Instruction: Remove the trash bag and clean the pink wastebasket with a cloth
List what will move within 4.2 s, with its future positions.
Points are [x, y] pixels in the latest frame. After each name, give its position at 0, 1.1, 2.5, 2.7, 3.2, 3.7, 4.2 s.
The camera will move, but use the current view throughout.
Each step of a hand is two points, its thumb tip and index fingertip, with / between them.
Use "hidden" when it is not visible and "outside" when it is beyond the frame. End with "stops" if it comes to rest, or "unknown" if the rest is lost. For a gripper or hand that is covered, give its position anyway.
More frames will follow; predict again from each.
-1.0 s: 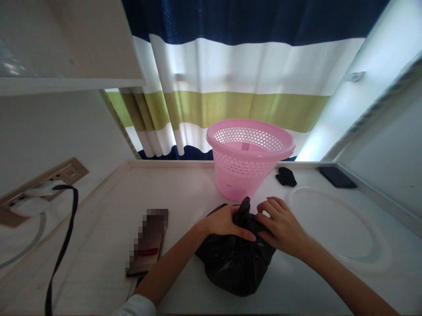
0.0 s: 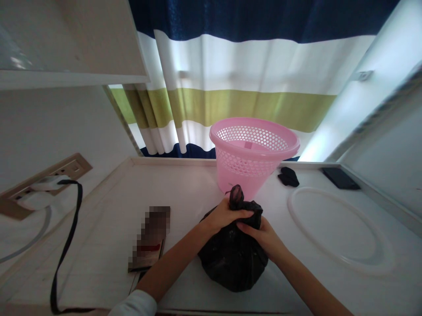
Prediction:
black trash bag: [235, 253] [233, 256] [236, 257] [237, 256] [239, 253] [245, 249] [251, 255]
left hand: [253, 213]/[251, 209] [245, 205]/[243, 210] [255, 234]/[260, 212] [251, 228]/[258, 218] [247, 223]/[248, 222] [252, 212]/[246, 215] [264, 222]/[252, 226]
right hand: [241, 224]/[237, 217] [244, 225]/[246, 218] [259, 215]/[255, 218] [260, 210]/[255, 213] [254, 228]/[257, 204] [259, 227]/[258, 219] [266, 231]/[267, 238]

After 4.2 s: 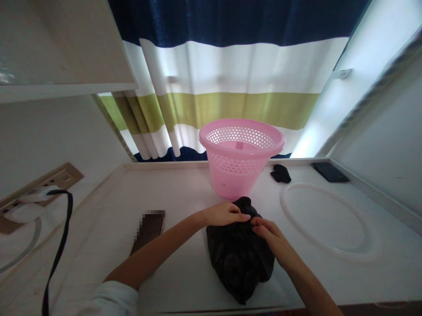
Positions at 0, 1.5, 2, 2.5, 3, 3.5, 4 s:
black trash bag: [240, 251] [242, 257] [243, 257] [237, 257] [238, 259] stops
left hand: [250, 217]/[241, 223] [245, 215]/[237, 220] [240, 233]/[239, 230] [234, 224]/[230, 221] [233, 224]/[226, 220] [228, 221]/[222, 219] [228, 220]/[233, 215]
right hand: [253, 227]/[255, 233] [270, 265]/[276, 278] [275, 262]/[268, 239] [254, 241]/[250, 241] [260, 252]/[251, 249] [265, 255]/[255, 248] [266, 243]/[258, 232]

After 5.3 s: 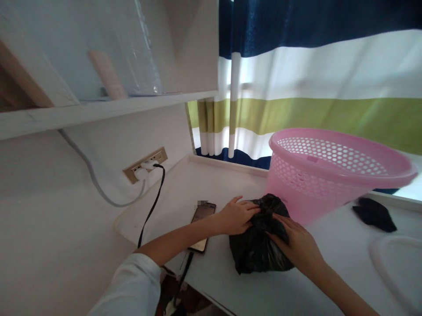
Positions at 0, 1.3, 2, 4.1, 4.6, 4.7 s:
black trash bag: [262, 239] [203, 183] stops
black cloth: [374, 214] [374, 214] [374, 214] outside [374, 190] [377, 192]
left hand: [253, 223]/[262, 212] [236, 192]/[244, 178] [282, 244]/[294, 224] [284, 208]/[269, 193] [280, 205]/[269, 193] [279, 205]/[269, 192]
right hand: [272, 232]/[269, 214] [254, 207]/[267, 186] [308, 260]/[320, 234] outside [356, 200]/[349, 177] [348, 190]/[338, 173]

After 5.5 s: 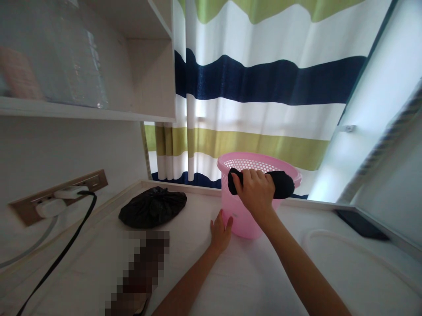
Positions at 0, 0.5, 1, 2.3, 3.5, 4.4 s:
pink wastebasket: [254, 194] [240, 193] [239, 190] [262, 204] [264, 200] [259, 205]
black cloth: [264, 183] [274, 187] [262, 180] [334, 205] [311, 208] [314, 217]
left hand: [230, 219]/[223, 210] [216, 199]/[206, 187] [223, 179]/[230, 172] [246, 181]/[253, 171] [258, 198]/[266, 190] [282, 219]/[281, 207]
right hand: [236, 176]/[243, 177] [250, 186]/[249, 178] [236, 187]/[229, 175] [292, 202]/[287, 191] [286, 206]/[283, 196] [303, 217]/[293, 206]

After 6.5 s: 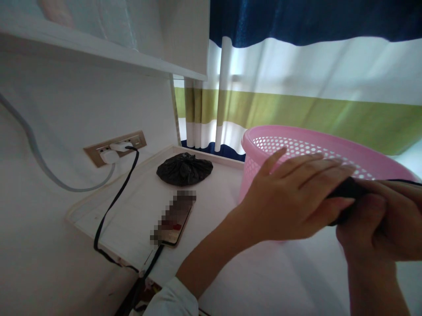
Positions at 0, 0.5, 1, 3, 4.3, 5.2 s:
pink wastebasket: [310, 180] [305, 183] [306, 183] [296, 179] [290, 195] [278, 193]
black cloth: hidden hidden [366, 195] outside [318, 267] [305, 224]
left hand: [337, 195]/[341, 170] [255, 154]/[264, 151] [361, 211]/[347, 183] unknown

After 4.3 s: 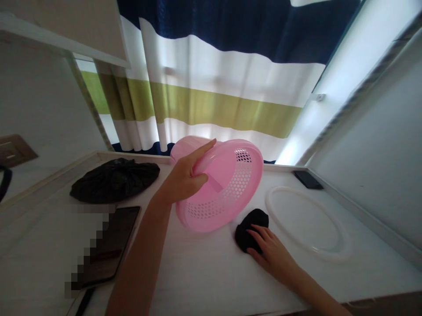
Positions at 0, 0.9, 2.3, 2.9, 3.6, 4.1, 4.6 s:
pink wastebasket: [216, 183] [216, 182] [220, 182] [215, 181] [225, 179] [229, 177] [231, 178]
black cloth: [251, 229] [242, 200] [225, 222] [205, 226] [216, 224] [230, 217] [249, 206]
left hand: [203, 177]/[217, 144] [199, 178]/[214, 147] [188, 179]/[194, 151] [177, 196]/[168, 176] [195, 210]/[193, 201] [193, 170]/[193, 141] [191, 182]/[195, 159]
right hand: [254, 252]/[248, 234] [245, 212]/[238, 201] [222, 234]/[212, 217] [205, 236]/[197, 218] [214, 233]/[205, 219] [235, 227]/[225, 218] [252, 216]/[243, 207]

